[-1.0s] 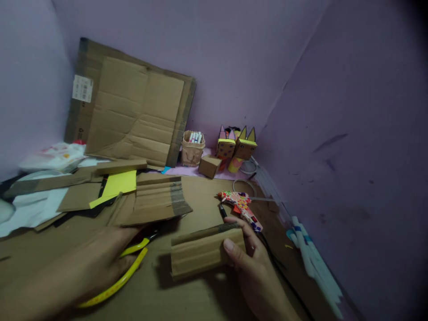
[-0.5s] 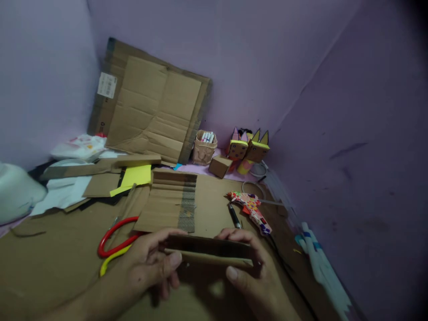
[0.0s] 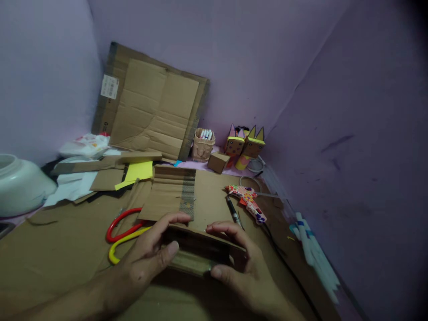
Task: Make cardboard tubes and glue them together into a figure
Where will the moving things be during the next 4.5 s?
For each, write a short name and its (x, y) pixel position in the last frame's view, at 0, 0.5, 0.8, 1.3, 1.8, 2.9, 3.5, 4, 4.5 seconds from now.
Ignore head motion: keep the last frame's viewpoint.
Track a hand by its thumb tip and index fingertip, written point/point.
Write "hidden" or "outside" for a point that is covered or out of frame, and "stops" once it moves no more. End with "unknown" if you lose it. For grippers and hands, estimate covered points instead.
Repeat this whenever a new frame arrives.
creased cardboard piece with barcode: (202, 251) (202, 274) (199, 294) (193, 281) (192, 266) (195, 243) (203, 279) (201, 282) (201, 266)
left hand: (179, 241)/(188, 222) (184, 243)/(188, 249) (186, 266)/(192, 269) (184, 248)/(191, 252) (185, 244)/(196, 244) (163, 237)/(172, 228) (181, 279)/(188, 280) (175, 293)/(186, 275) (177, 276)/(183, 261)
right hand: (213, 272)/(212, 232) (210, 246)/(206, 241) (204, 273)/(197, 256) (241, 251)/(234, 234) (222, 277)/(220, 281) (226, 259)/(226, 256) (232, 284)/(230, 279) (226, 304)/(222, 268) (220, 281)/(221, 259)

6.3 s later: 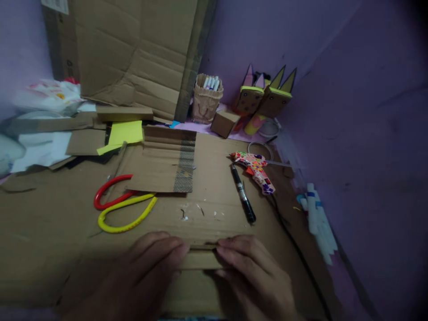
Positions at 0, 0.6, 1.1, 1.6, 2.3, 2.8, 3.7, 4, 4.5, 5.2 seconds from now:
creased cardboard piece with barcode: (201, 258) (205, 266) (228, 295) (221, 279) (209, 241) (200, 206) (190, 213) (192, 211) (192, 218) (185, 180)
left hand: (162, 270)/(190, 252) (169, 263)/(179, 249) unknown
right hand: (225, 267)/(215, 253) outside/(226, 236) (214, 315)/(212, 262) (277, 305)/(262, 267) (260, 235)/(253, 213) (242, 198)/(241, 183) (203, 218)/(209, 203) (208, 215)/(210, 196) (194, 240)/(203, 180) (255, 243)/(248, 174)

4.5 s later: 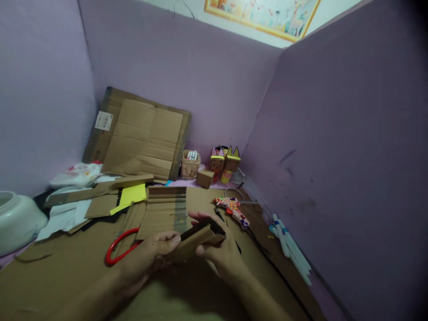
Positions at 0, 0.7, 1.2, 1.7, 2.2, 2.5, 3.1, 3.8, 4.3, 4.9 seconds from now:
creased cardboard piece with barcode: (193, 243) (185, 222) (183, 246) (222, 195) (225, 195) (227, 199) (184, 267) (192, 229) stops
creased cardboard piece with tape strip: (164, 211) (164, 211) (164, 211) (164, 211) (165, 204) (181, 251) (143, 282) (190, 201) (189, 198) (194, 196)
left hand: (184, 238)/(192, 244) (168, 226)/(169, 225) (169, 228)/(166, 235) (149, 211)/(151, 205) (151, 227)/(169, 219) (152, 235)/(161, 248) (158, 230)/(151, 235) (168, 214)/(175, 217) (173, 218)/(174, 220) (186, 235)/(183, 220)
right hand: (196, 251)/(196, 216) (223, 238)/(218, 207) (196, 243)/(198, 212) (223, 214)/(229, 194) (228, 210)/(235, 193) (231, 211)/(234, 197) (195, 263)/(190, 251) (199, 232)/(202, 227) (200, 228)/(217, 199) (200, 226)/(200, 219)

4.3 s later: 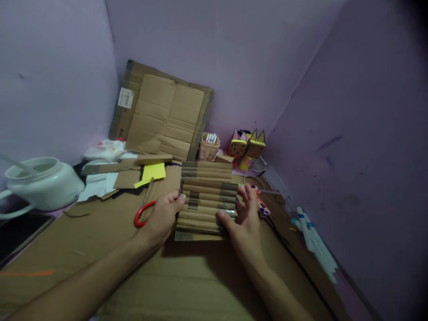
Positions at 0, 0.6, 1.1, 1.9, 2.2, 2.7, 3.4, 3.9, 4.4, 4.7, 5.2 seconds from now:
creased cardboard piece with barcode: (209, 207) (210, 208) (209, 216) (214, 215) (213, 214) (210, 211) (202, 210) (214, 198) (204, 218) (205, 212) (201, 214)
creased cardboard piece with tape strip: (208, 178) (214, 178) (217, 183) (223, 184) (224, 183) (227, 183) (169, 205) (191, 179) (195, 181) (205, 179) (203, 181)
left hand: (193, 196)/(193, 198) (205, 214)/(202, 200) (204, 222)/(202, 204) (208, 238)/(203, 226) (204, 241)/(205, 225) (203, 226)/(199, 218) (180, 204)/(180, 190) (195, 204)/(187, 190) (192, 216)/(193, 199) (200, 207)/(201, 198) (193, 198)/(201, 193)
right hand: (220, 209)/(238, 183) (219, 207)/(220, 200) unknown

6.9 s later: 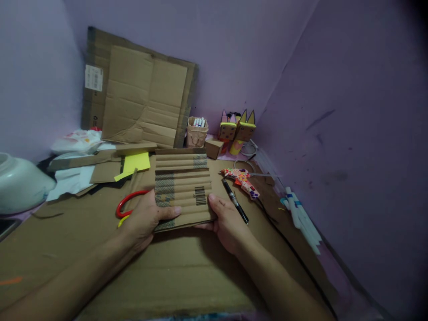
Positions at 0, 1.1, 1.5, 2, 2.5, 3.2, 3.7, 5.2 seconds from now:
creased cardboard piece with barcode: (184, 199) (184, 197) (184, 197) (183, 197) (194, 220) (186, 239) (189, 233) (171, 215)
creased cardboard piece with tape strip: (182, 164) (184, 163) (183, 163) (183, 165) (202, 178) (187, 194) (189, 192) (141, 179)
left hand: (188, 210)/(185, 185) (186, 206)/(189, 189) (186, 206)/(185, 197) (186, 206)/(184, 196) (195, 223)/(194, 204) (183, 201)/(183, 195) (187, 199)/(188, 194) (153, 195)/(150, 179)
right hand: (205, 192)/(195, 198) (204, 194)/(195, 199) (202, 197)/(194, 199) (200, 200)/(195, 200) (209, 192)/(205, 189) (198, 201)/(192, 198) (202, 197)/(194, 195) (221, 197)/(199, 195)

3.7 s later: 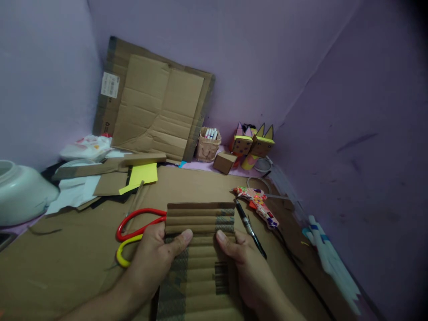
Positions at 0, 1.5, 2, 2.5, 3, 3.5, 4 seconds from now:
creased cardboard piece with barcode: (199, 278) (177, 243) (206, 262) (203, 291) (187, 287) (183, 289) (183, 288)
creased cardboard piece with tape strip: (200, 220) (148, 199) (165, 217) (152, 307) outside outside outside
left hand: (199, 231)/(199, 221) (159, 218)/(157, 198) unknown
right hand: (216, 230)/(206, 223) (245, 243)/(212, 227) (216, 274)/(204, 231) (214, 297)/(201, 278) (206, 303)/(199, 280) (204, 303)/(202, 288) (203, 307)/(199, 293)

